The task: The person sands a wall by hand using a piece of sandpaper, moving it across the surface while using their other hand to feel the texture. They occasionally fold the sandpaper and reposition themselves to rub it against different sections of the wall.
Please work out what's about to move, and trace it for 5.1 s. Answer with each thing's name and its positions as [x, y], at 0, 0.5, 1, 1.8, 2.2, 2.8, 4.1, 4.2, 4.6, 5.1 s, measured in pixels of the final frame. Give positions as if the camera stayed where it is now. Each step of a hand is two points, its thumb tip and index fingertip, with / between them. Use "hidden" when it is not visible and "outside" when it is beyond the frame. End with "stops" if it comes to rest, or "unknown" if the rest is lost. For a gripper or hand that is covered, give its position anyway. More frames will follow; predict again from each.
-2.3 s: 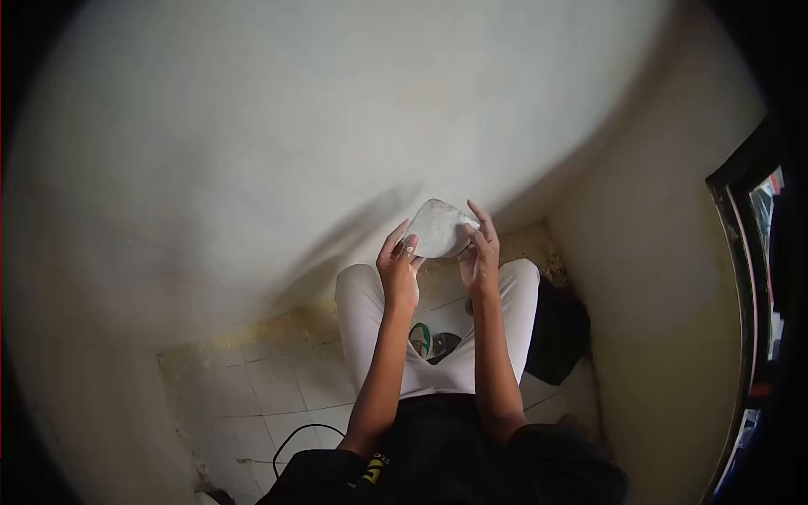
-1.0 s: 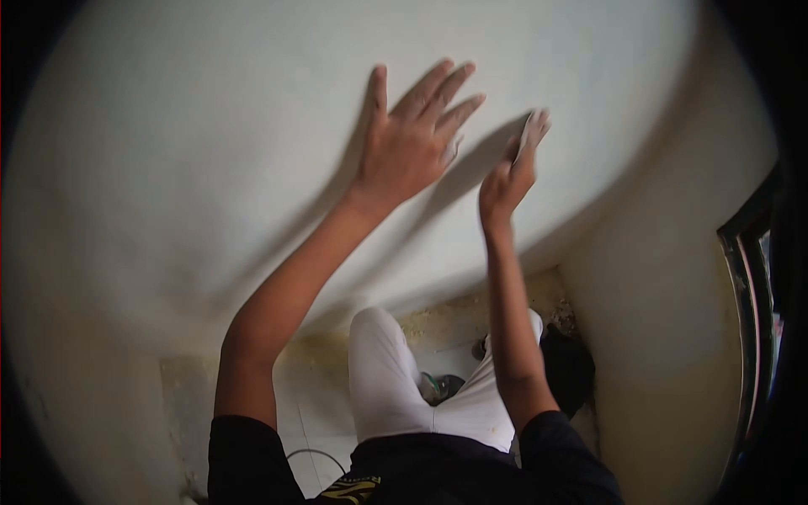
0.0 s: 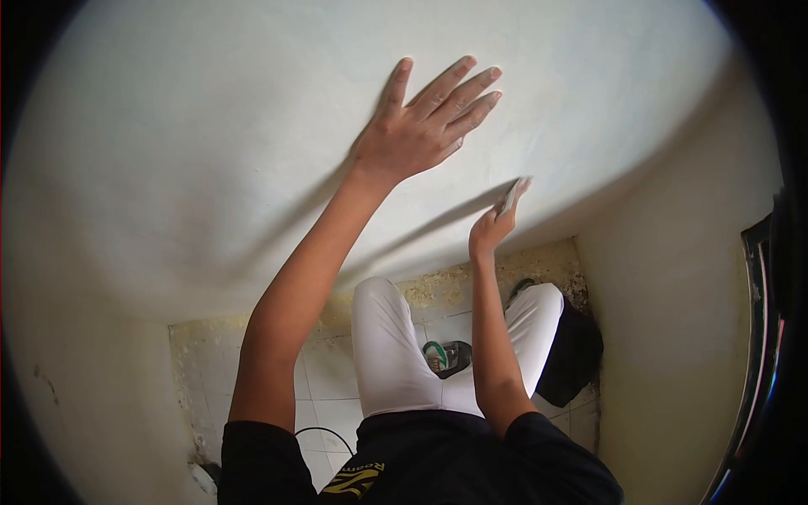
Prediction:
folded sheet of sandpaper: [510, 197] [533, 155] [562, 93] [526, 196] [566, 92] hidden [603, 30] outside [576, 150] [589, 126]
left hand: [458, 123]/[494, 95] [458, 122]/[495, 96] [467, 131]/[487, 96] [452, 132]/[486, 100] [467, 136]/[500, 114] [464, 139]/[506, 115] [461, 150]/[493, 123] [456, 150]/[487, 123] [463, 139]/[503, 115] [456, 33]/outside
right hand: [502, 200]/[524, 179] [522, 156]/[544, 139] [550, 96]/[533, 87] [518, 200]/[524, 191] [544, 95]/[546, 74] [538, 94]/[583, 48] [574, 58]/[596, 17] [555, 35]/outside [556, 159]/[567, 139] [561, 155]/[592, 118]

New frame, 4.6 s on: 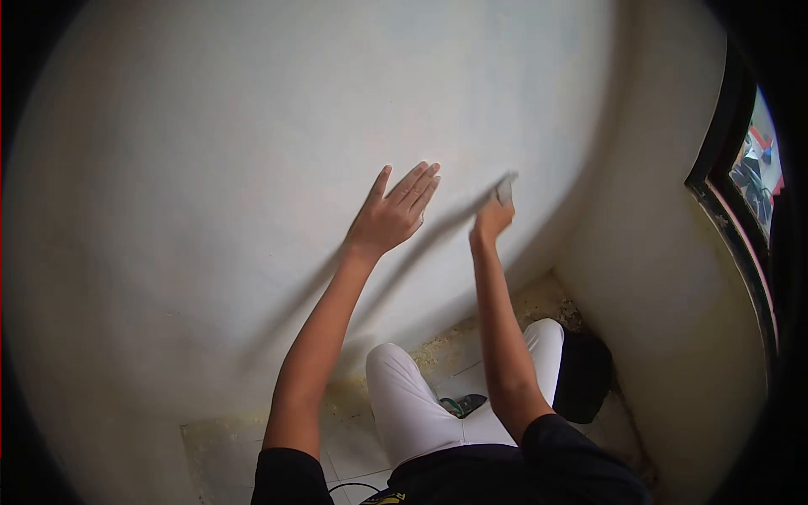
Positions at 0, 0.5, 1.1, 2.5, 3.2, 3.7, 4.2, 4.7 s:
folded sheet of sandpaper: [506, 188] [508, 165] [544, 161] [523, 75] [478, 58] [560, 127] [571, 176] [553, 139]
left hand: [414, 206]/[436, 180] [389, 134]/[411, 97] [427, 135]/[454, 105] [436, 145]/[453, 111] [436, 145]/[441, 111] [437, 143]/[456, 106] [439, 145]/[462, 107] [453, 139]/[467, 103]
right hand: [492, 200]/[498, 182] [494, 196]/[508, 158] [532, 183]/[544, 153] [510, 109]/[521, 67] [461, 82]/[475, 43] [547, 149]/[553, 128] [564, 191]/[574, 172] [542, 157]/[556, 129]

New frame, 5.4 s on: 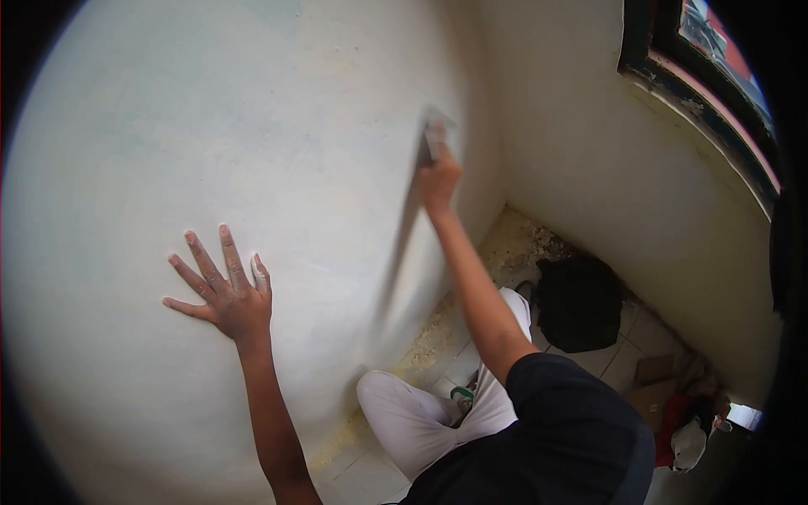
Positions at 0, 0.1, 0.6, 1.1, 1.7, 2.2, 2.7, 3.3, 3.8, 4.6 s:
folded sheet of sandpaper: [437, 131] [471, 148] [390, 145] [266, 150] [273, 113] [455, 161] [301, 155] [416, 171] [338, 194] [404, 240]
left hand: [247, 253]/[221, 224] [247, 257]/[225, 227] [249, 253]/[225, 224] [252, 256]/[229, 226] [257, 256]/[234, 226] [255, 253]/[232, 225] [255, 258]/[239, 228] [278, 252]/[252, 222] [288, 268]/[271, 239] [300, 294]/[290, 269]
right hand: [433, 161]/[435, 126] [460, 169]/[468, 150] [382, 165]/[381, 140] [295, 185]/[261, 142] [291, 156]/[268, 100] [456, 179]/[461, 162] [308, 183]/[304, 150] [407, 184]/[410, 159] [329, 220]/[323, 187] [396, 258]/[393, 235]

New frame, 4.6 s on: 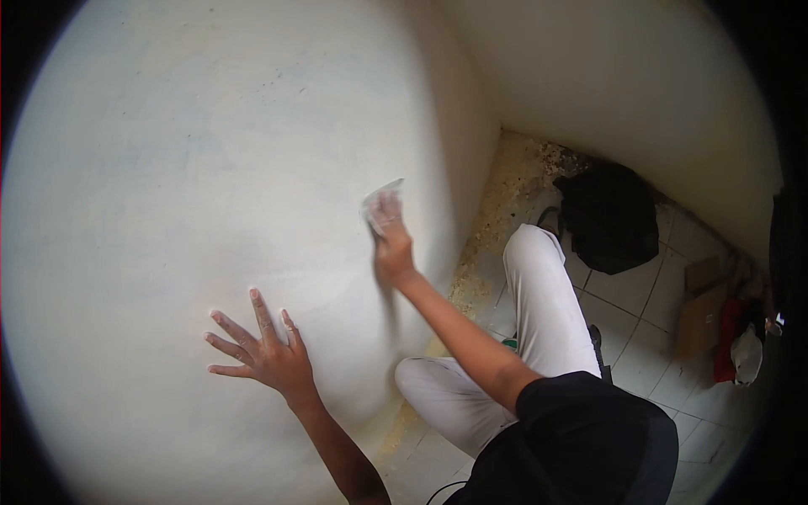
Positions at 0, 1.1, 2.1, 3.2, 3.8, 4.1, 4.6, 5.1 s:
folded sheet of sandpaper: [384, 206] [366, 246] [360, 173] [368, 263] [163, 282] [349, 283] [323, 111] [428, 292]
left hand: [277, 312]/[252, 291] [280, 307]/[248, 289] [292, 308]/[247, 289] [307, 324]/[288, 296] [273, 353]/[239, 340] [277, 345]/[235, 333] [285, 346]/[241, 330] [394, 336]/[389, 311]
right hand: [383, 229]/[368, 205] [370, 261]/[355, 232] [359, 198]/[346, 165] [369, 278]/[358, 251] [186, 311]/[141, 293] [358, 300]/[336, 279] [309, 127]/[321, 88] [423, 286]/[422, 266]

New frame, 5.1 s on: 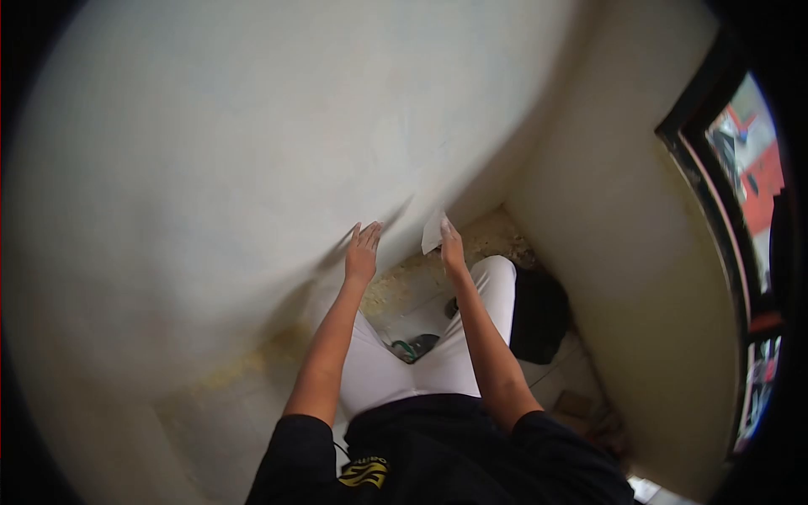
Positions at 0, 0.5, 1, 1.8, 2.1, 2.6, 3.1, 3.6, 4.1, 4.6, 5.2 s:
folded sheet of sandpaper: [433, 231] [421, 247] [418, 246] [428, 202] [430, 207] [424, 202] [419, 206] [432, 198] [472, 183] [428, 199] [486, 187]
left hand: [368, 250]/[383, 229] [395, 243]/[403, 239] [400, 249]/[399, 239] [396, 231]/[400, 229] [396, 231]/[403, 232] [405, 229]/[413, 232] [408, 214]/[419, 215] [397, 226]/[409, 226] [404, 212]/[419, 210] [382, 237]/[387, 239] [399, 233]/[405, 232]
right hand: [440, 220]/[439, 214] [443, 238]/[432, 236] [431, 245]/[422, 240] [438, 194]/[431, 200] [436, 203]/[429, 204] [414, 207]/[431, 195] [408, 223]/[426, 200] [420, 215]/[439, 188] [465, 194]/[475, 178] [422, 199]/[437, 191] [499, 181]/[487, 178]

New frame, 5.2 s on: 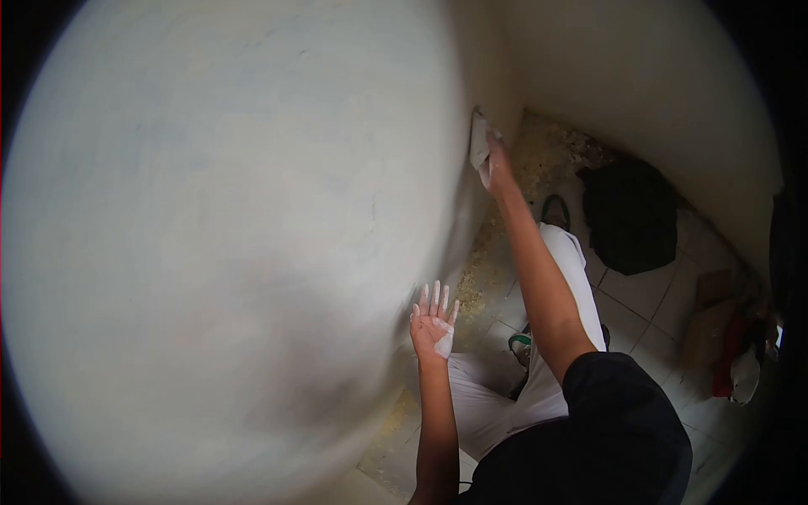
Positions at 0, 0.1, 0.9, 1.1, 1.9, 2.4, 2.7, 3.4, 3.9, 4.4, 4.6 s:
folded sheet of sandpaper: [482, 143] [479, 144] [431, 213] [442, 163] [445, 61] [388, 14] [404, 29] [444, 183] [491, 207] outside outside
right hand: [491, 126]/[476, 126] [481, 128]/[477, 127] [424, 228]/[423, 196] [432, 176]/[437, 144] [432, 78]/[434, 40] [375, 55]/[355, 2] [383, 74]/[372, 19] [446, 206]/[433, 175] [491, 220]/[488, 188] outside outside

